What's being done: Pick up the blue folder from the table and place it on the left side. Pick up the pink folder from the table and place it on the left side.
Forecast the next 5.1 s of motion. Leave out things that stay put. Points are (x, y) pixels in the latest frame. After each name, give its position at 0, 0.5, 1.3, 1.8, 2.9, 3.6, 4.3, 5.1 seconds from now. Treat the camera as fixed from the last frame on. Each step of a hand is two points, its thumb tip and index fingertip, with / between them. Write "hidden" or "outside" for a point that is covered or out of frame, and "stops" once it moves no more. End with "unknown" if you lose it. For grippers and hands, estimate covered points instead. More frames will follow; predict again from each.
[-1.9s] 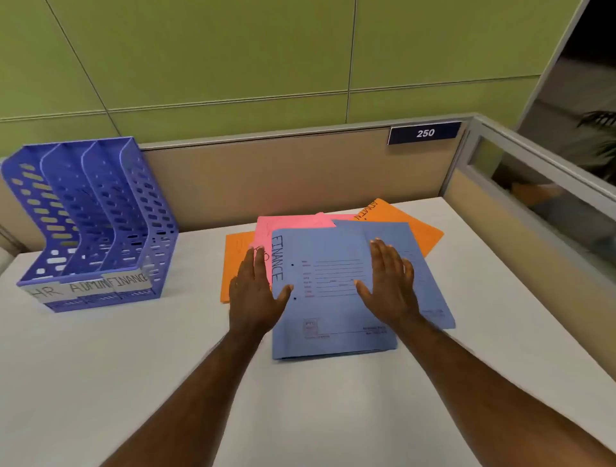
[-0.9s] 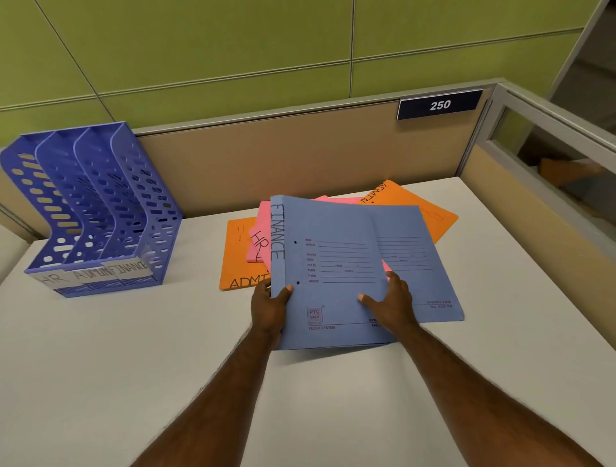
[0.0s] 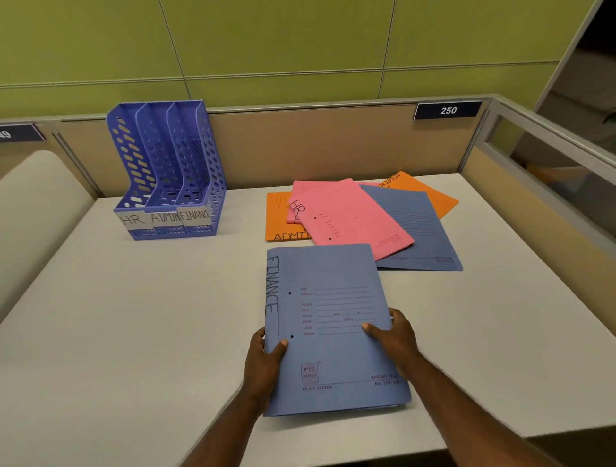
blue FINANCE folder: (330, 323) (333, 349) (336, 336) stops
pink HR folder: (348, 220) (348, 220) (348, 220) (348, 220) (354, 195) (288, 174) (167, 285) (137, 360)
left hand: (286, 344)/(275, 334) (286, 376)/(275, 361) (308, 301)/(287, 284) (333, 244)/(315, 235) (337, 218)/(332, 202) (229, 209)/(226, 194) (51, 322)/(44, 295) (7, 386)/(1, 371)
right hand: (363, 326)/(380, 315) (366, 356)/(380, 342) (383, 298)/(404, 279) (397, 240)/(412, 223) (403, 222)/(410, 210) (319, 202)/(324, 190) (176, 314)/(191, 296) (125, 370)/(127, 366)

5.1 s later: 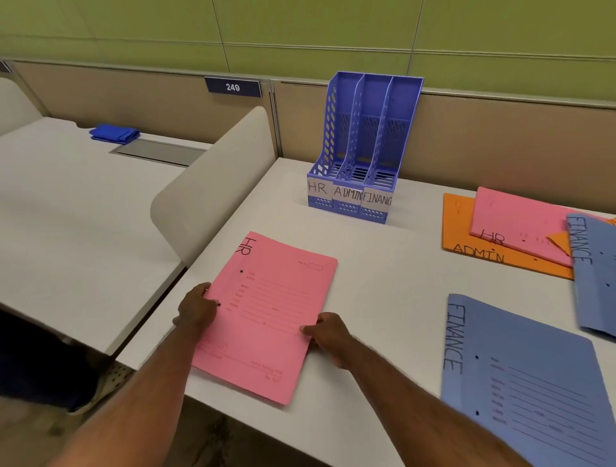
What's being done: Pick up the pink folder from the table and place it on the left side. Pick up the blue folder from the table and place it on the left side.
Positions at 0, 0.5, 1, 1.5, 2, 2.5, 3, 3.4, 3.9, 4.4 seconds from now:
pink HR folder: (269, 308) (244, 280) stops
blue FINANCE folder: (597, 274) (597, 274) (597, 274) (597, 274) outside outside outside (613, 277) (538, 333) (515, 400)
left hand: (216, 303)/(212, 287) (235, 296)/(221, 281) (376, 280)/(371, 257) (544, 285)/(534, 259) (615, 298)/(596, 271) (615, 289)/(591, 279) outside/(612, 266) (606, 284)/(580, 263) (520, 359)/(503, 333) (493, 437)/(473, 404)
right hand: (303, 331)/(302, 327) (315, 335)/(328, 327) (449, 318)/(459, 295) outside outside outside outside outside outside outside

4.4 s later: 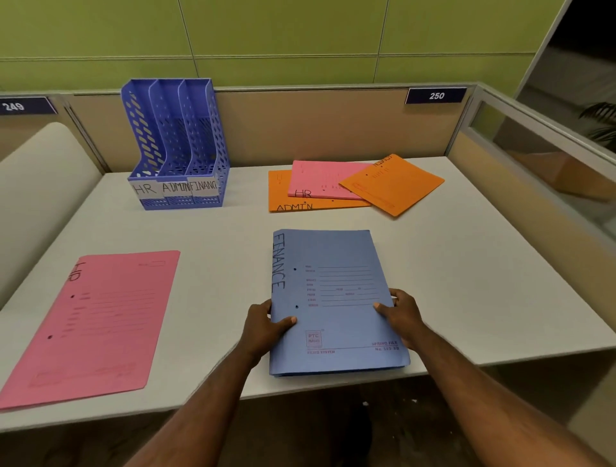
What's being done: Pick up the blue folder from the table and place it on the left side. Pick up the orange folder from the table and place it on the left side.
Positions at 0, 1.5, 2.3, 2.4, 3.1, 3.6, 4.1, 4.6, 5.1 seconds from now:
blue FINANCE folder: (331, 297) (298, 319) stops
orange ADMIN folder: (393, 184) (393, 184) (392, 191) (391, 194) (387, 187) (363, 180) (296, 218) (236, 282) (231, 306)
left hand: (297, 317)/(287, 304) (352, 217)/(335, 201) (367, 190)/(354, 178) (367, 187)/(351, 176) (360, 161)/(361, 164) (332, 176)/(336, 175) (250, 238)/(247, 231) (168, 316)/(170, 305) (157, 340)/(162, 331)
right hand: (375, 304)/(382, 294) (410, 225)/(420, 215) (409, 202)/(425, 192) (407, 204)/(424, 191) (412, 205)/(429, 190) (401, 188)/(405, 180) (338, 223)/(339, 214) (273, 286)/(277, 279) (259, 301)/(268, 302)

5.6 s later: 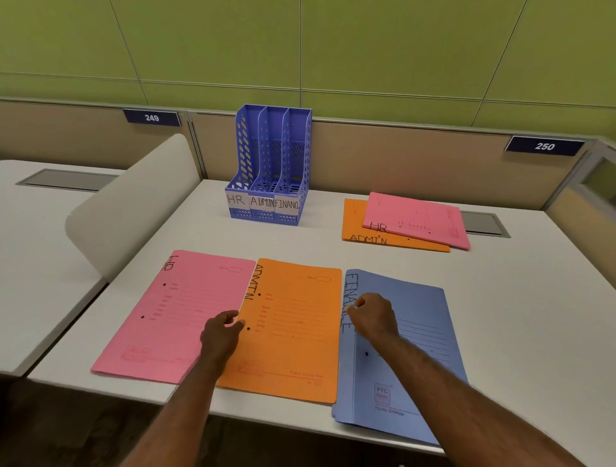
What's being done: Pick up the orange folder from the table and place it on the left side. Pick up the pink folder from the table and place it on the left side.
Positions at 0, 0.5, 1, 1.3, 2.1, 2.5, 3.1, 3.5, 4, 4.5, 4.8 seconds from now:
pink HR folder: (416, 220) (416, 220) (416, 220) (416, 220) (409, 227) (407, 231) (405, 221) (400, 220) (345, 231) (260, 268) (217, 304)
left hand: (242, 320)/(236, 312) (327, 270)/(322, 257) (388, 239)/(379, 225) (395, 226)/(379, 218) (382, 216)/(362, 225) (378, 215)/(363, 226) (386, 208)/(371, 201) (371, 196)/(358, 182) (311, 192)/(297, 188) (215, 270)/(208, 258) (161, 294)/(159, 282)
right hand: (353, 308)/(356, 315) (402, 281)/(411, 268) (447, 252)/(456, 241) (451, 238)/(456, 227) (436, 219)/(443, 202) (434, 222)/(443, 206) (437, 204)/(441, 189) (439, 183)/(437, 183) (390, 197)/(387, 195) (295, 257)/(289, 252) (254, 294)/(249, 296)

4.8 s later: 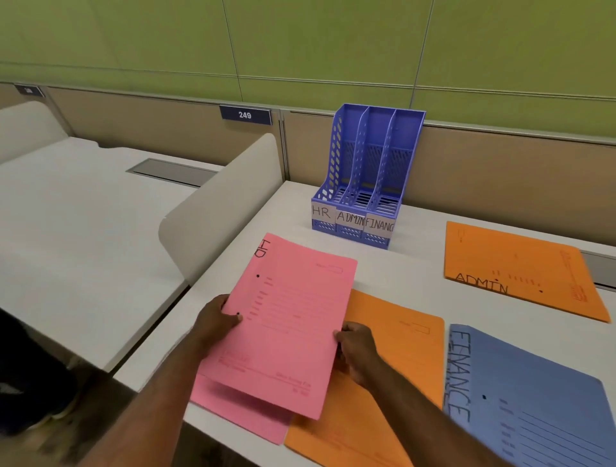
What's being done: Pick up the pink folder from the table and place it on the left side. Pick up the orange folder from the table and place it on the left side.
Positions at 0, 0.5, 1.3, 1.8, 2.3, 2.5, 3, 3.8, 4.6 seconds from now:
pink HR folder: (286, 318) (265, 341) (246, 319) stops
orange ADMIN folder: (520, 268) (520, 268) (520, 268) (520, 268) (520, 268) (519, 265) (520, 263) (577, 229) (438, 278)
left hand: (239, 318)/(237, 301) (213, 332)/(213, 318) (348, 297)/(340, 278) (483, 291)/(465, 271) (483, 278)/(444, 273) (473, 278)/(443, 277) (473, 269)/(454, 264) (524, 211)/(516, 200) (395, 249)/(382, 229)
right hand: (338, 337)/(332, 339) (301, 355)/(299, 355) (436, 317)/(435, 313) (579, 312)/(583, 303) (584, 301)/(593, 283) (575, 309)/(586, 290) (573, 307)/(579, 295) outside (519, 299)/(511, 299)

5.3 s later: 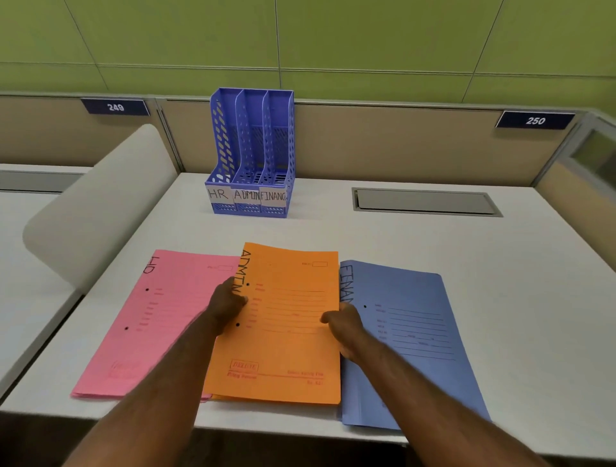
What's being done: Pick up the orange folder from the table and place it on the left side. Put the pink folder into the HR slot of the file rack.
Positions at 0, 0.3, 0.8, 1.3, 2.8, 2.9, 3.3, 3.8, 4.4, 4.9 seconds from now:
pink HR folder: (164, 318) (164, 318) (164, 318) (164, 318) (200, 310) (195, 287) (193, 221) (182, 117) (210, 96) (227, 112)
left hand: (243, 301)/(247, 289) (249, 305)/(249, 296) (242, 296)/(228, 279) (188, 305)/(175, 290) (126, 272)/(129, 265) (120, 255)/(122, 248) (116, 187)/(111, 176) (112, 95)/(107, 80) (169, 91)/(165, 82) (193, 106)/(190, 97)
right hand: (323, 319)/(319, 310) (324, 309)/(331, 302) (291, 298)/(299, 282) (230, 301)/(235, 283) (179, 287)/(213, 257) (183, 267)/(217, 240) (189, 199)/(223, 177) (159, 87)/(206, 72) (173, 37)/(208, 48) (194, 68)/(227, 70)

